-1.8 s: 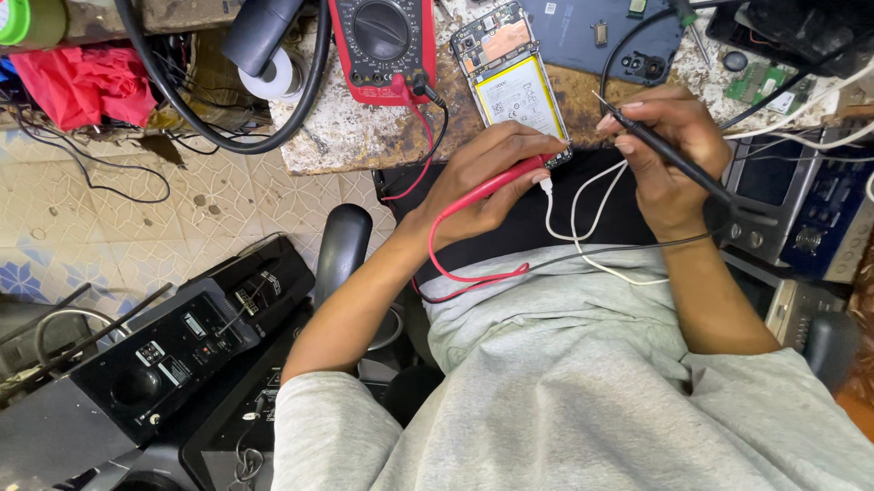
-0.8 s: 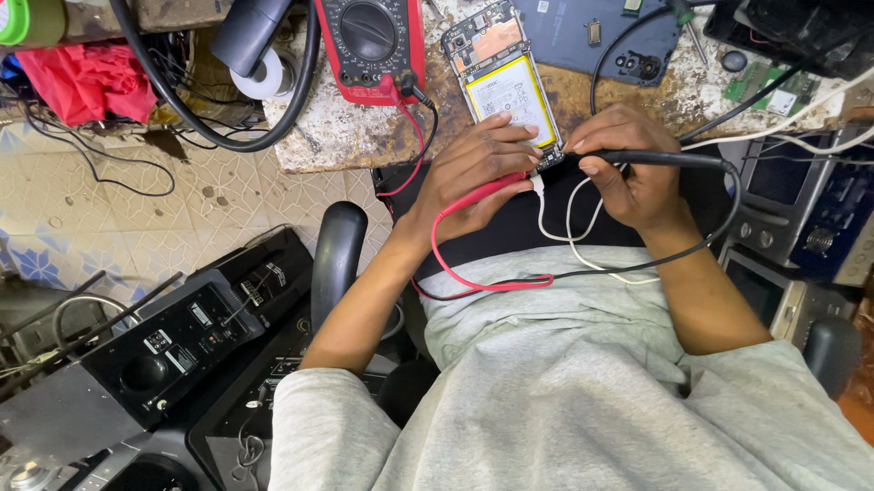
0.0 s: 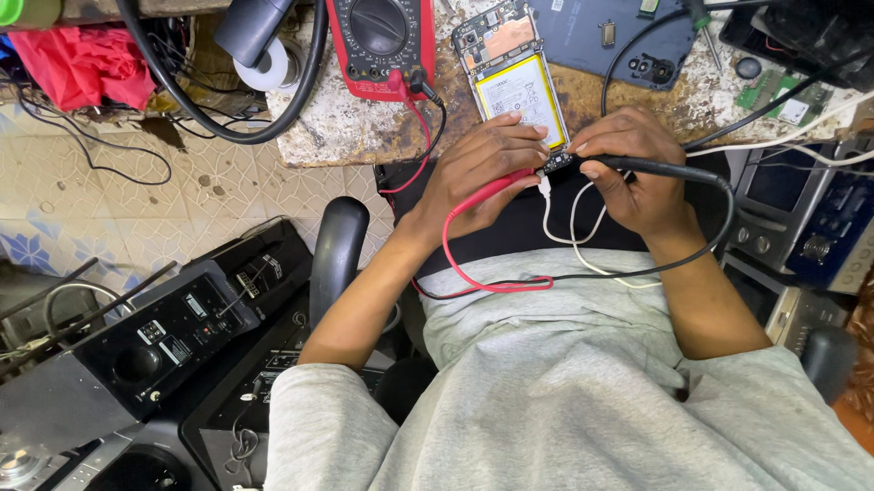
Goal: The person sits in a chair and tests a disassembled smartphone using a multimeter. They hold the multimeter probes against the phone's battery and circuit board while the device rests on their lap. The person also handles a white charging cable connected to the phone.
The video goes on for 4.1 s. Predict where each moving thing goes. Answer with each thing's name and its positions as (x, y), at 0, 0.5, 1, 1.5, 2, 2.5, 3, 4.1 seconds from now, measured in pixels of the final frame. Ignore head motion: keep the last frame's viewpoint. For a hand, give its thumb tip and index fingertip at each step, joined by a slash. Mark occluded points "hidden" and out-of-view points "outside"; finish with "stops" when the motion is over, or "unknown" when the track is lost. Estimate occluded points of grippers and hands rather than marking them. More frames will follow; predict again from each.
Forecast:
red multimeter probe: (503, 183) (503, 184) (499, 183) (499, 182) (496, 180) (497, 177) (492, 175) (512, 167)
black multimeter probe: (639, 165) (639, 166) (640, 164) (640, 163) (628, 162) (617, 158) (623, 163) (609, 237)
left hand: (546, 178)/(548, 165) (544, 180)/(548, 166) (544, 178)/(545, 166) (543, 179)/(547, 164) (528, 180)/(536, 165) (530, 180)/(534, 161) (524, 177)/(532, 164) (555, 171)/(556, 158)
right hand: (583, 163)/(578, 149) (581, 163)/(577, 151) (580, 162)/(576, 148) (580, 162)/(576, 149) (583, 160)/(582, 153) (579, 158)/(583, 151) (575, 162)/(578, 153) (584, 208)/(571, 200)

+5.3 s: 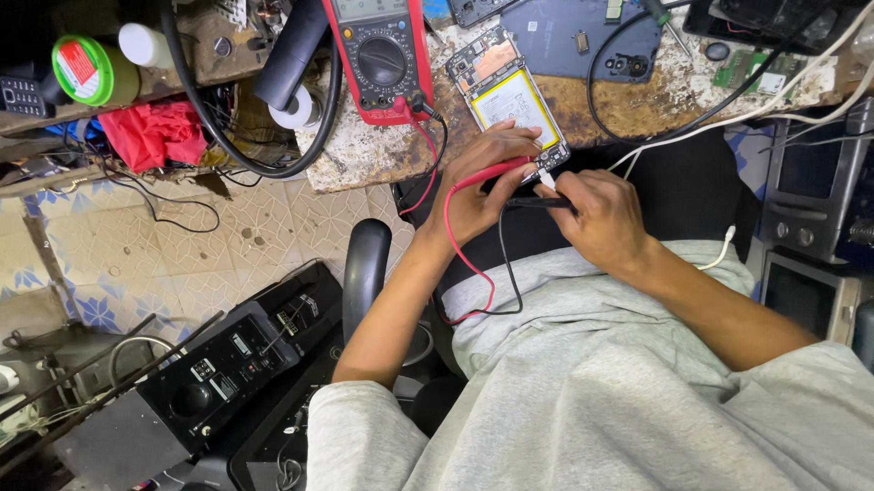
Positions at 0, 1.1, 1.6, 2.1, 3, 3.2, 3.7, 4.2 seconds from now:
black multimeter probe: (546, 202) (589, 168) (589, 166) (583, 159) (643, 145) (640, 148) stops
white charging cable: (552, 185) (566, 210) (567, 207) stops
left hand: (539, 166)/(542, 153) (530, 165)/(533, 152) (533, 162)/(533, 149) (531, 163)/(533, 153) (522, 163)/(527, 153) stops
right hand: (542, 188)/(567, 201) (552, 175)/(540, 208) (552, 173)/(538, 206) (547, 168)/(535, 200) (597, 122)/(594, 137) (591, 127)/(590, 140) (580, 129)/(589, 142) (578, 128)/(588, 141)

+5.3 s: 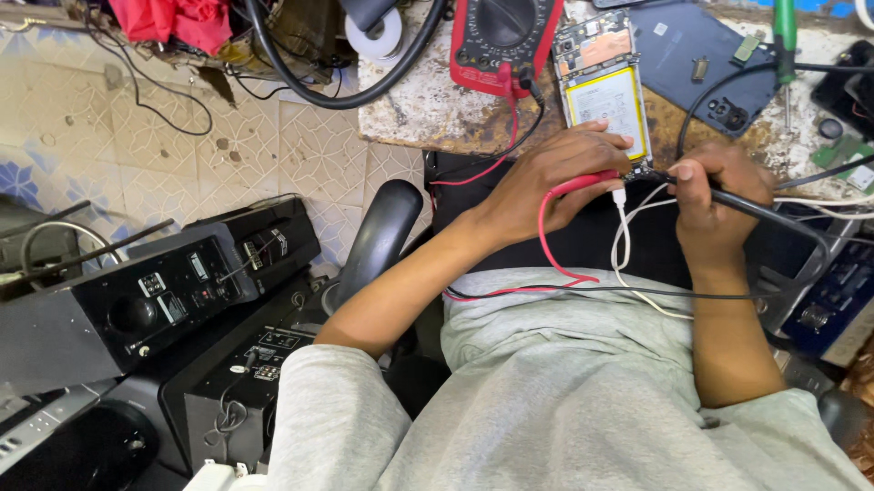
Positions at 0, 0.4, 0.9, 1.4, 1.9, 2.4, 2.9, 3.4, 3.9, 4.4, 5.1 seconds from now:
red multimeter probe: (584, 181) (589, 177) (588, 179) (577, 174) (561, 237) (551, 253) (537, 229) (538, 248) (541, 240) stops
black multimeter probe: (721, 196) (728, 192) (728, 194) (715, 197) (586, 329) (573, 339) (566, 323) (572, 268) stops
left hand: (620, 185)/(625, 176) (617, 186)/(625, 173) (615, 188)/(624, 178) (625, 185)/(634, 174) (610, 265)/(642, 260) (556, 264)/(592, 264) (522, 229)/(578, 249) (565, 266)/(573, 255) (585, 219)/(570, 224) (589, 207)/(580, 222) (597, 189)/(585, 216)
right hand: (688, 162)/(678, 175) (691, 157)/(678, 171) (689, 157)/(676, 172) (695, 168)/(684, 175) (584, 315)/(570, 300) (590, 338)/(556, 323) (579, 320)/(549, 306) (614, 292)/(590, 275) (647, 160)/(659, 157) (644, 167)/(659, 157) (635, 189)/(657, 183)

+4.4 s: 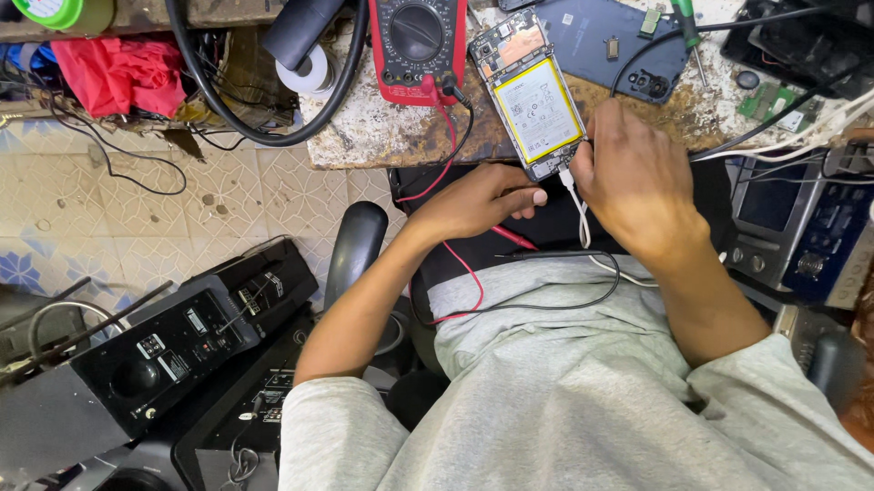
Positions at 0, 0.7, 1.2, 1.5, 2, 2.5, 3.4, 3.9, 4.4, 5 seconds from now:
white charging cable: (579, 209) (579, 209) (569, 185) (569, 186) (521, 217) (508, 225) (537, 237) stops
left hand: (542, 197)/(539, 213) (544, 179)/(543, 207) (541, 163)/(547, 202) (540, 163)/(546, 203) (536, 163)/(551, 192) (534, 201)/(493, 212) (542, 194)/(533, 215) (542, 191)/(522, 209) (550, 183)/(543, 162) (556, 187)/(561, 163)
right hand: (588, 150)/(599, 139) (582, 172)/(602, 163) (551, 183)/(579, 198) (550, 180)/(583, 199) (598, 150)/(607, 151) (586, 150)/(601, 142) (586, 149)/(588, 144) (596, 143)/(596, 136) stops

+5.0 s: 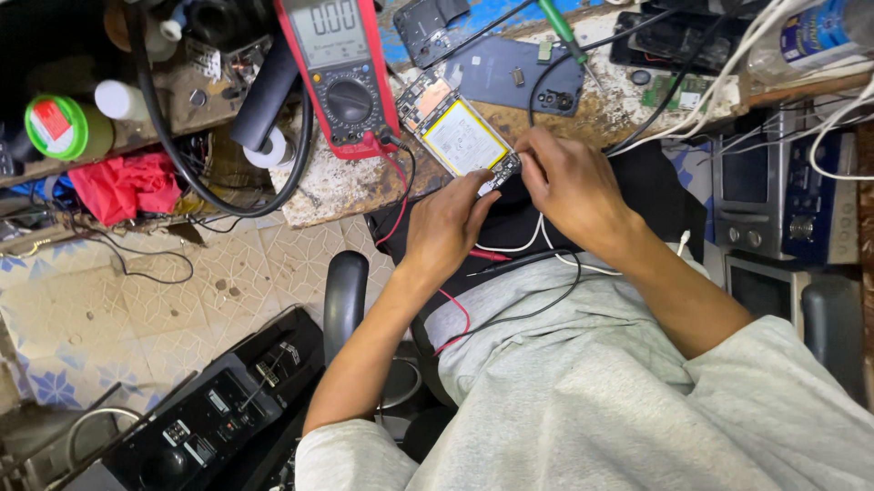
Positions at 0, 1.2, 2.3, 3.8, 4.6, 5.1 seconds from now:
opened smartphone with yellow-edged battery: (457, 132) (464, 134) (456, 135) (467, 131) (476, 130) (476, 130)
small metal pry tool: hidden hidden (525, 166) (533, 177) stops
right hand: (526, 158)/(520, 148) (849, 43)/(855, 46) (537, 162)/(522, 160) (541, 170)/(532, 173) stops

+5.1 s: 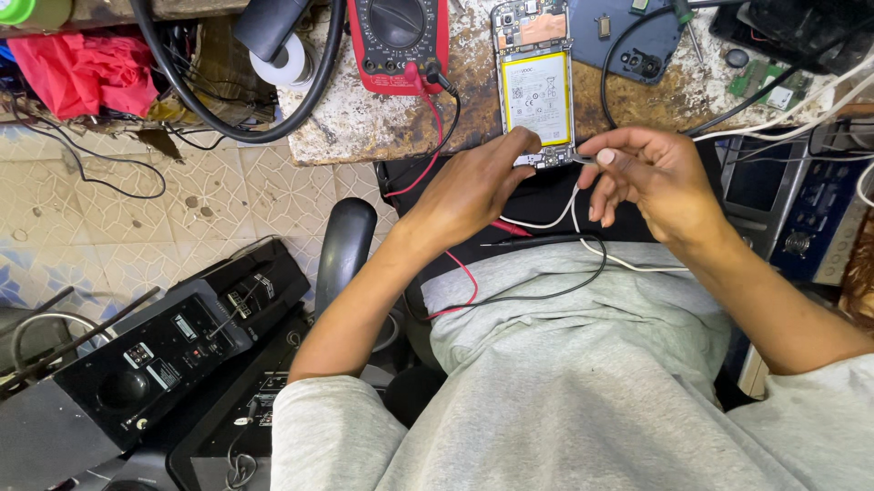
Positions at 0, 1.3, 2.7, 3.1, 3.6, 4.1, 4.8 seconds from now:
opened smartphone with yellow-edged battery: (535, 83) (533, 73) (534, 66) stops
small metal pry tool: (587, 160) (584, 154) (611, 168) hidden hidden hidden hidden
small phone speaker module: (527, 160) (527, 160) (508, 116) (491, 108) stops
left hand: (530, 173)/(535, 154) (532, 171)/(536, 140) (506, 133)/(503, 124) (492, 129)/(495, 122) (495, 131)/(497, 118) (500, 137)/(504, 124) (507, 140)/(511, 132)
right hand: (599, 154)/(585, 148) (597, 155)/(582, 146) (609, 164)/(595, 145) (574, 147)/(577, 121) (561, 145)/(559, 128) (565, 131)/(558, 127) (564, 143)/(559, 136)

